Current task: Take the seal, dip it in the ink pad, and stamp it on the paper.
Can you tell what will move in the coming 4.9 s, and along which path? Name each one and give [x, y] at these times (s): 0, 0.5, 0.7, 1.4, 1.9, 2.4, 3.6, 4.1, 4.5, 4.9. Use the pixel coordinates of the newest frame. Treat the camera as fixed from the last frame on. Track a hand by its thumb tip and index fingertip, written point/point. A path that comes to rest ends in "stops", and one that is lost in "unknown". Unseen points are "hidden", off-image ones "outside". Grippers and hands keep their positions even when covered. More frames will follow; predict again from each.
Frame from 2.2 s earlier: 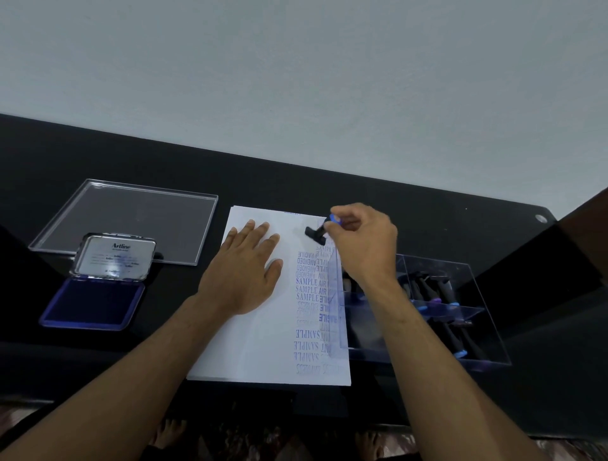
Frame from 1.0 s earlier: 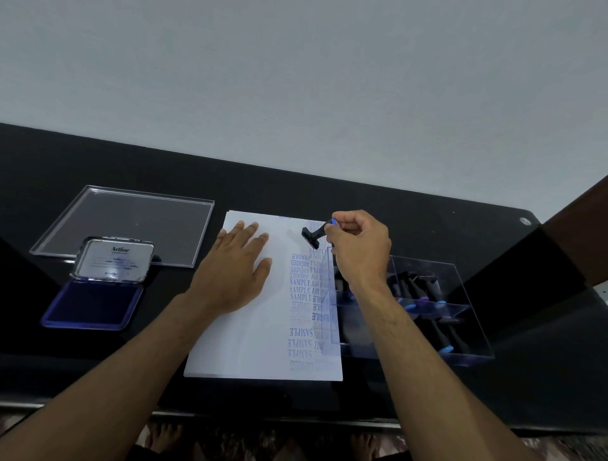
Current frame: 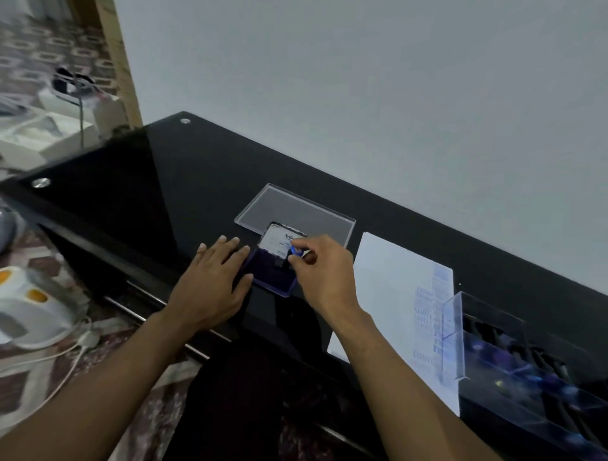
black rubber stamp with dark blue cap: [288, 257] [271, 260] [271, 260] [271, 261] [270, 260] [319, 261] [444, 280] [436, 276] stops
left hand: [249, 274]/[243, 249] [238, 276]/[236, 251] [238, 275]/[235, 252] [238, 275]/[235, 253] [239, 275]/[235, 253] [283, 270]/[279, 244] [400, 283]/[395, 260] [398, 277]/[392, 257] stops
right hand: [295, 253]/[293, 241] [274, 256]/[271, 244] [274, 254]/[271, 244] [271, 256]/[270, 250] [274, 251]/[273, 246] [321, 257]/[320, 243] [450, 274]/[451, 264] [441, 270]/[441, 261] [439, 271]/[438, 267] [438, 273]/[437, 272]

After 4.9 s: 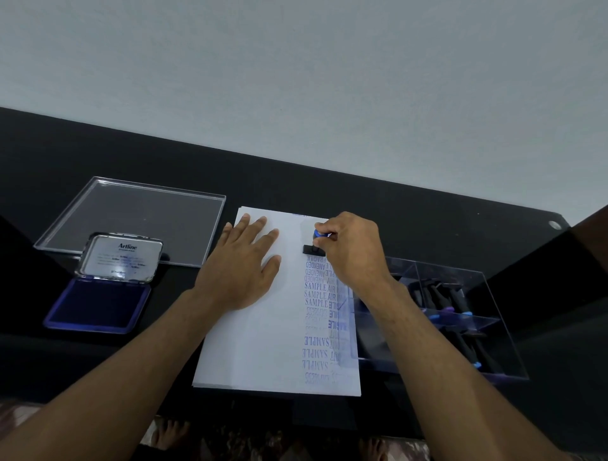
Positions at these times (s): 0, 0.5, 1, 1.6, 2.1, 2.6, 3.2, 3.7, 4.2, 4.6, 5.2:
black rubber stamp with dark blue cap: [316, 243] [316, 243] [316, 243] [315, 243] [343, 231] [343, 233] [343, 234] [314, 234] [159, 262] [71, 289] [68, 301]
left hand: [277, 255]/[274, 228] [276, 255]/[274, 228] [278, 255]/[274, 227] [277, 255]/[273, 228] [276, 255]/[273, 228] [277, 256]/[273, 227] [276, 255]/[273, 227] [266, 257]/[261, 223] [114, 291]/[114, 254] [47, 319]/[46, 273] [44, 334]/[43, 289]
right hand: [320, 237]/[321, 235] [317, 235]/[318, 228] [317, 236]/[317, 231] [317, 235]/[317, 230] [351, 223]/[356, 213] [352, 226]/[358, 216] [353, 227]/[356, 217] [325, 228]/[327, 216] [160, 254]/[161, 235] [72, 283]/[72, 262] [63, 293]/[67, 282]

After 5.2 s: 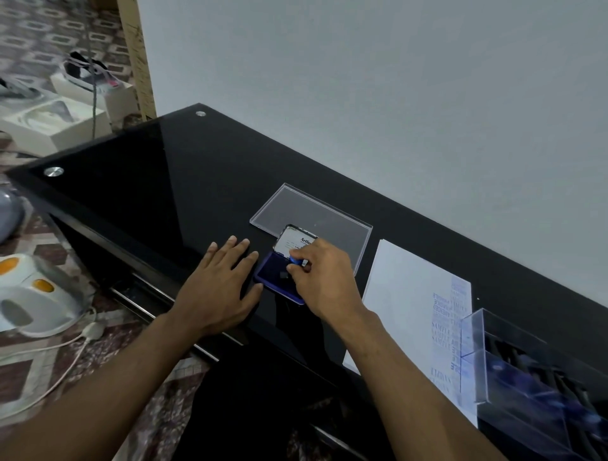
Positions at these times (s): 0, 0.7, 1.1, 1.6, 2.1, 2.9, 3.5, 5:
black rubber stamp with dark blue cap: [290, 267] [291, 267] [291, 267] [291, 267] [359, 273] [469, 291] [456, 287] [452, 286]
left hand: [261, 282]/[254, 252] [262, 283]/[254, 252] [261, 282]/[255, 251] [261, 283]/[254, 253] [321, 275]/[311, 246] [429, 297]/[423, 268] [425, 287]/[413, 264] [423, 286]/[412, 265]
right hand: [292, 261]/[291, 254] [293, 259]/[290, 254] [293, 261]/[291, 256] [296, 258]/[291, 252] [366, 266]/[362, 252] [478, 289]/[476, 277] [462, 282]/[462, 271] [458, 278]/[457, 271]

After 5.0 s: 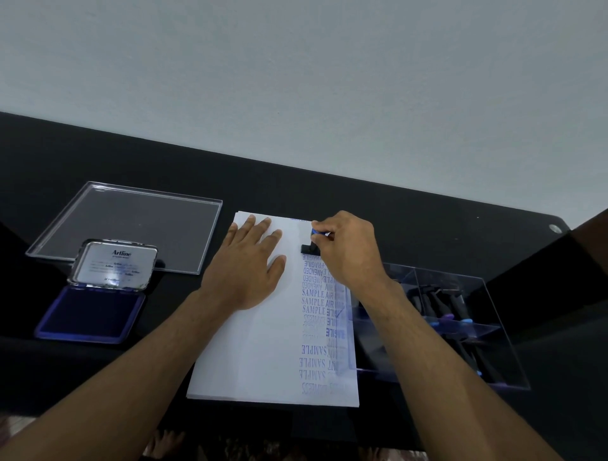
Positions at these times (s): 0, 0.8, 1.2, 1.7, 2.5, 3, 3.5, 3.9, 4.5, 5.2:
black rubber stamp with dark blue cap: [313, 242] [313, 243] [312, 243] [312, 244] [332, 231] [343, 236] [343, 233] [364, 236] [423, 316] [401, 346]
left hand: [283, 255]/[276, 230] [282, 255]/[275, 230] [281, 256]/[275, 231] [280, 255]/[275, 231] [281, 255]/[277, 228] [281, 256]/[276, 228] [281, 256]/[277, 229] [298, 264]/[290, 235] [389, 349]/[379, 301] [387, 353]/[379, 308]
right hand: [315, 232]/[316, 223] [315, 231]/[315, 228] [319, 232]/[317, 234] [317, 233]/[317, 234] [342, 222]/[342, 211] [356, 226]/[357, 216] [357, 226]/[360, 215] [381, 230]/[384, 219] [446, 320]/[444, 303] [416, 361]/[413, 352]

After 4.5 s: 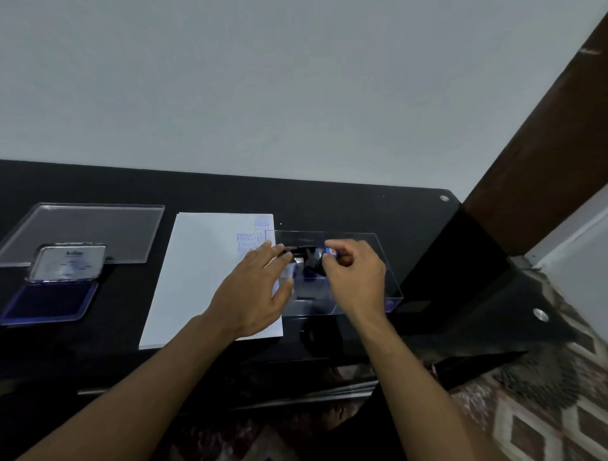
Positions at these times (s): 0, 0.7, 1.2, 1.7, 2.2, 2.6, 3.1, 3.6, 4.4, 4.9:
black rubber stamp with dark blue cap: [320, 258] [314, 288] [316, 299] stops
black rubber stamp with light blue cap: [365, 290] [365, 290] [365, 290] [365, 290] [358, 295] [356, 285] [366, 277] [354, 270] [127, 266] [29, 282]
left hand: [291, 279]/[289, 254] [293, 285]/[291, 260] [296, 284]/[295, 258] [338, 283]/[332, 259] [332, 283]/[328, 261] [331, 280]/[328, 257] [332, 283]/[329, 261] [323, 276]/[317, 255] [84, 301]/[84, 273] outside
right hand: [329, 253]/[326, 242] [320, 292]/[317, 286] [356, 275]/[350, 269] [375, 287]/[366, 284] [365, 288]/[349, 289] [355, 286]/[355, 280] [366, 272]/[361, 265] [356, 268]/[352, 259] [129, 263]/[118, 246] [29, 275]/[16, 268]

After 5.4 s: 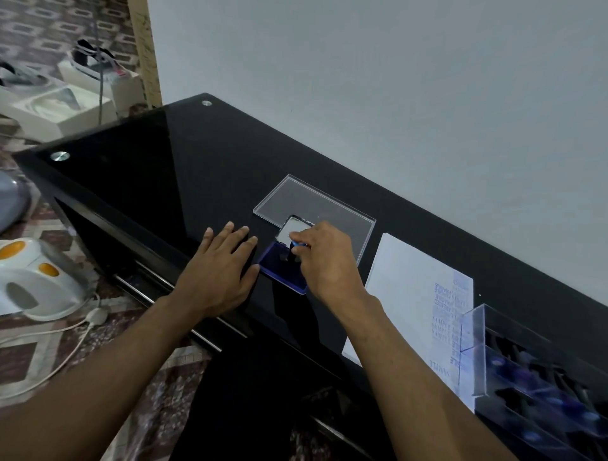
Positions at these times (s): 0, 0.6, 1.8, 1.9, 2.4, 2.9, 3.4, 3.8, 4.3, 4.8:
black rubber stamp with light blue cap: [292, 251] [290, 254] [289, 255] [289, 254] [290, 254] [338, 260] [445, 296] [473, 286] [466, 273] [461, 275]
left hand: [257, 264]/[252, 239] [257, 266]/[252, 239] [258, 265]/[253, 238] [257, 265]/[253, 238] [257, 265]/[252, 239] [293, 265]/[288, 233] [404, 295]/[401, 262] [427, 293]/[421, 264] [427, 274]/[420, 252] [424, 275]/[416, 254]
right hand: [301, 247]/[294, 239] [297, 240]/[289, 240] [294, 244]/[288, 241] [293, 247]/[289, 241] [294, 245]/[290, 239] [345, 250]/[341, 238] [452, 293]/[449, 280] [484, 283]/[480, 270] [478, 267]/[474, 254] [470, 269]/[467, 256]

